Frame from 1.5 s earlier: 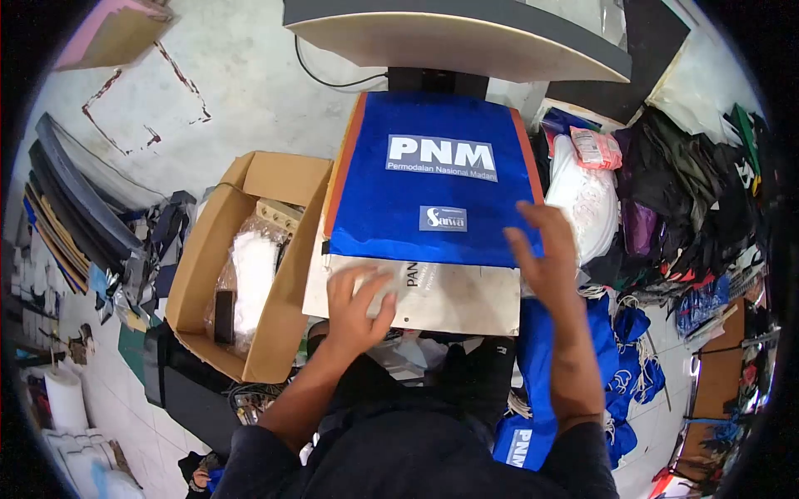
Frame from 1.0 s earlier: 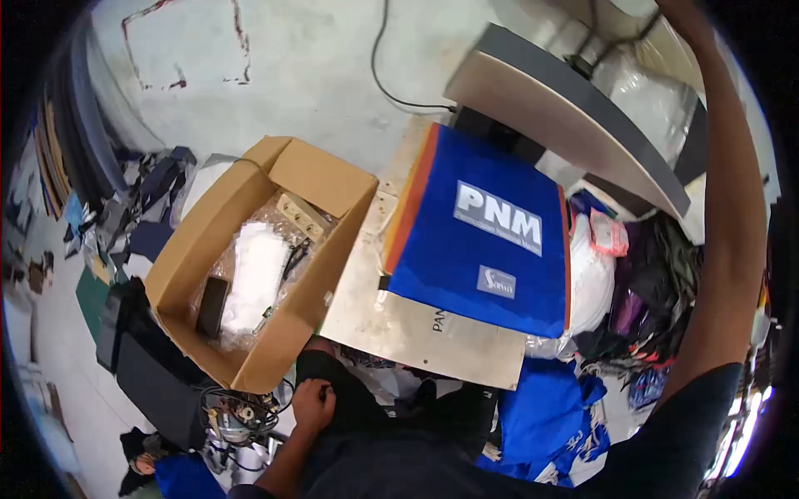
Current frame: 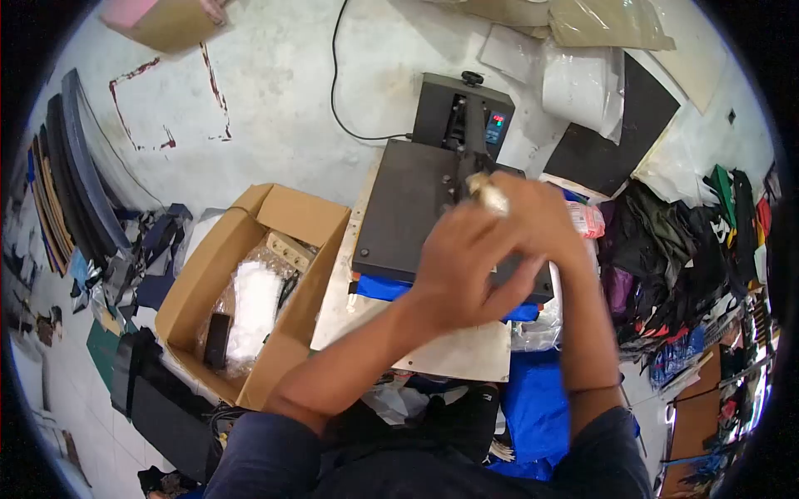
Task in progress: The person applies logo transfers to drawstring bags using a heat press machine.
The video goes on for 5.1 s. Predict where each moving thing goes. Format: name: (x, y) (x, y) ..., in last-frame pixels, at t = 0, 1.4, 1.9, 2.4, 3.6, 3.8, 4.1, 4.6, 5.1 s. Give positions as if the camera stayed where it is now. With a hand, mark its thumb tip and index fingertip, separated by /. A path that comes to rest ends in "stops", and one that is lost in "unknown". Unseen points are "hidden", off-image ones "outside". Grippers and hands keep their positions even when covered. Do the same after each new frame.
heat press upper platen with handle: (443, 215) (439, 238) (438, 240) (427, 233) (435, 230) (426, 233) (426, 232) (420, 231) (427, 231)
left hand: (524, 263)/(524, 243) (400, 439)/(398, 435) (401, 431)/(397, 423) (401, 424)/(398, 420) (400, 417)/(397, 413) stops
right hand: (490, 224)/(495, 186) (460, 259)/(474, 234) (461, 254)/(473, 231) (457, 250)/(468, 225) (455, 252)/(468, 224) (454, 246)/(467, 220) (455, 242)/(469, 217) (460, 240)/(472, 216) (455, 250)/(468, 222)

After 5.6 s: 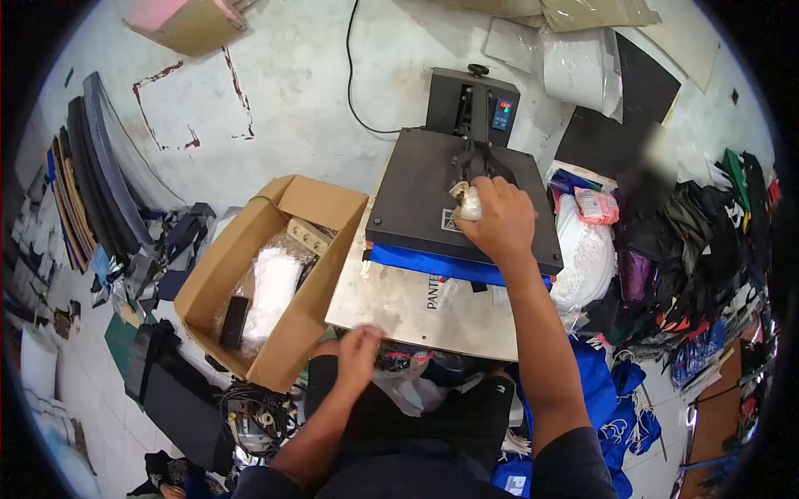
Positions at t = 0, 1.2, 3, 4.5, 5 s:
heat press upper platen with handle: (462, 200) (453, 196) (487, 127) (485, 114) (485, 114)
blue drawstring bag with PNM logo: (449, 267) (458, 272) (465, 214) (482, 190) (473, 188)
left hand: (375, 334)/(383, 336) (365, 230)/(374, 232) (362, 224)/(353, 218) (390, 148)/(380, 146) (466, 155)/(468, 148)
right hand: (464, 212)/(477, 191) (477, 222)/(465, 206) outside (572, 235)/(574, 231) (480, 190)/(491, 176)

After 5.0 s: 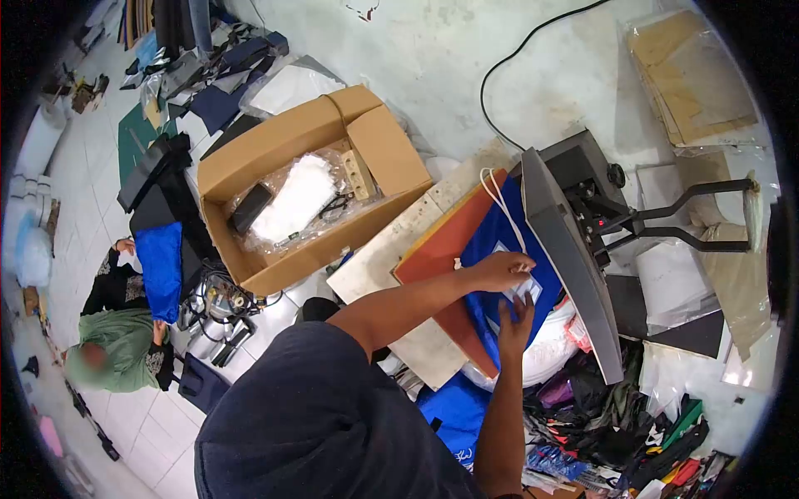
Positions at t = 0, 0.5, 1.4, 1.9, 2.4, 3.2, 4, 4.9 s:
blue drawstring bag with PNM logo: (509, 274) (512, 283) (506, 273) (547, 345) (581, 376) outside (362, 454) (362, 454)
left hand: (522, 278)/(530, 267) (515, 232)/(513, 227) (511, 188)/(512, 177) (448, 256)/(451, 251) (379, 324)/(380, 320) (442, 379)/(440, 373) (377, 350)/(373, 349) (351, 345)/(349, 342)
right hand: (504, 306)/(524, 295) (508, 257)/(506, 255) (517, 294)/(515, 293) (612, 394)/(614, 383) (608, 469)/(609, 464) outside (386, 456)/(386, 455) (435, 447)/(426, 450)

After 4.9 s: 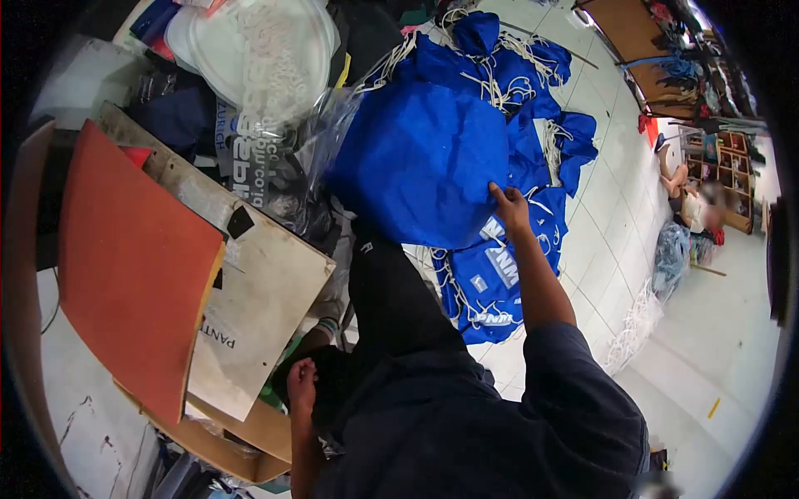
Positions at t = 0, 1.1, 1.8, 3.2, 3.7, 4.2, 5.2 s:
plain blue drawstring bag: (422, 162) (438, 172) (496, 169) (443, 175) (408, 160) (298, 375) (289, 458)
left hand: (311, 364)/(311, 361) (440, 274)/(440, 266) (493, 242)/(493, 205) (396, 245)/(406, 214) (366, 271)/(363, 246) outside outside
right hand: (491, 186)/(498, 194) (494, 239)/(495, 237) (493, 221)/(496, 213) (505, 123)/(500, 124) (467, 54)/(482, 26) (428, 180)/(434, 159) (343, 446)/(323, 422)

